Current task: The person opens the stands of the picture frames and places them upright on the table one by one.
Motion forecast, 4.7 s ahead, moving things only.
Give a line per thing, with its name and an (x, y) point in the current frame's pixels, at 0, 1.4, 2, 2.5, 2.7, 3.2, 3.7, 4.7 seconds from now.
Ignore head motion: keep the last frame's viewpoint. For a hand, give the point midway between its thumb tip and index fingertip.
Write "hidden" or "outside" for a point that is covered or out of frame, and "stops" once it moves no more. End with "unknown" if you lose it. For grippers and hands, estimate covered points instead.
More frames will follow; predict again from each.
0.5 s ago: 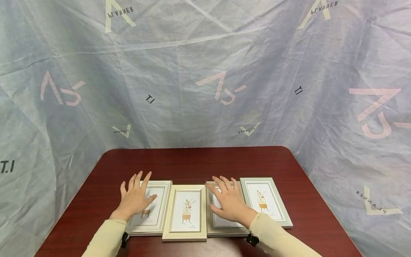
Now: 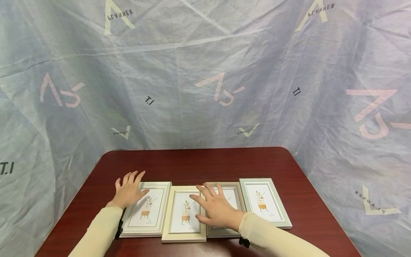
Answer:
white picture frame: (146, 208) (145, 208) (142, 208) (138, 208) (139, 207) (137, 198) (143, 183) (176, 188)
left hand: (146, 181) (146, 184) (138, 181) (134, 182) (132, 182) (131, 172) (135, 160) (168, 172)
right hand: (193, 206) (185, 221) (198, 204) (209, 195) (212, 194) (219, 188) (228, 174) (230, 172)

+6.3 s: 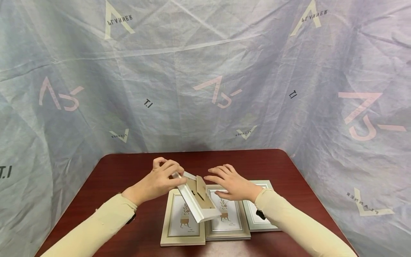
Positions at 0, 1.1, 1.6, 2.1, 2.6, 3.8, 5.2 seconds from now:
white picture frame: (198, 197) (200, 198) (196, 198) (195, 199) (194, 198) (184, 195) (180, 182)
left hand: (184, 182) (185, 183) (183, 185) (183, 185) (181, 183) (168, 181) (175, 162)
right hand: (211, 186) (204, 186) (207, 183) (207, 183) (211, 181) (229, 176) (218, 180)

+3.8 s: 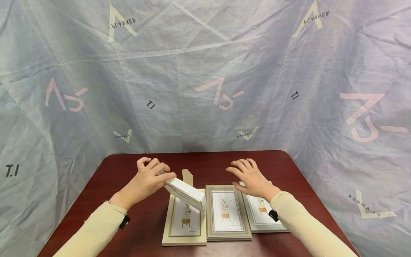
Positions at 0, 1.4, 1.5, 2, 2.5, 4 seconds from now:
white picture frame: (186, 195) (182, 183) (182, 183) (185, 184) (185, 187) (150, 183)
left hand: (170, 181) (176, 163) (177, 162) (179, 162) (180, 164) (141, 163)
right hand: (231, 177) (220, 181) (217, 183) (207, 187) (206, 186) (172, 177)

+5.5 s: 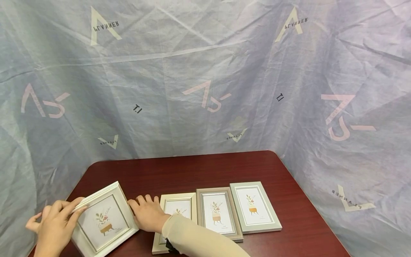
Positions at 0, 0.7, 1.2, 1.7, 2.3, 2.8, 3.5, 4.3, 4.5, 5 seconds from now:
left hand: (84, 204) (84, 204) (85, 202) (100, 188) (145, 179) (172, 188) (179, 192) (177, 195) stops
right hand: (131, 210) (132, 213) (135, 211) (160, 197) (194, 186) (211, 184) (215, 187) (208, 197) (207, 200) (205, 204)

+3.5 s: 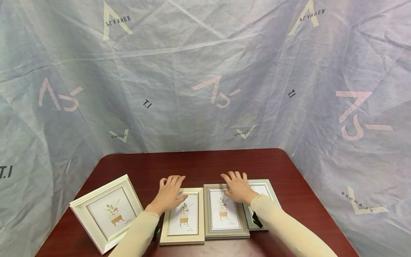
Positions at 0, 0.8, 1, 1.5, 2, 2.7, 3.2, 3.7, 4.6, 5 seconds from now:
cream picture frame: (184, 215) (184, 215) (184, 215) (183, 216) (183, 215) (183, 211) (180, 208) (181, 197) (189, 193) (193, 194)
left hand: (186, 187) (184, 189) (184, 191) (185, 192) (184, 191) (182, 184) (179, 180) (179, 170) (189, 174) (191, 179)
right hand: (223, 183) (215, 193) (214, 196) (212, 200) (216, 196) (225, 187) (228, 184) (233, 174) stops

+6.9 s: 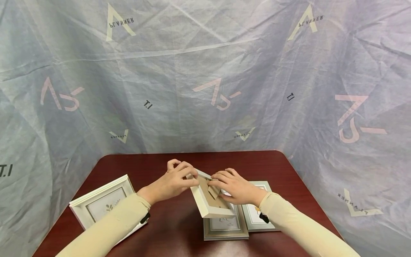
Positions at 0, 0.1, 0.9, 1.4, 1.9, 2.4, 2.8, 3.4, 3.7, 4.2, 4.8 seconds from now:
cream picture frame: (211, 195) (211, 196) (213, 198) (213, 198) (210, 200) (209, 201) (209, 200) (202, 197) (198, 197) (194, 191) (191, 190)
left hand: (196, 184) (197, 185) (198, 187) (197, 187) (197, 189) (197, 188) (197, 188) (192, 187) (190, 185) (191, 179) (189, 175)
right hand: (214, 190) (214, 190) (216, 192) (218, 192) (220, 191) (219, 191) (220, 189) (230, 182) (236, 181) (240, 177) (243, 176)

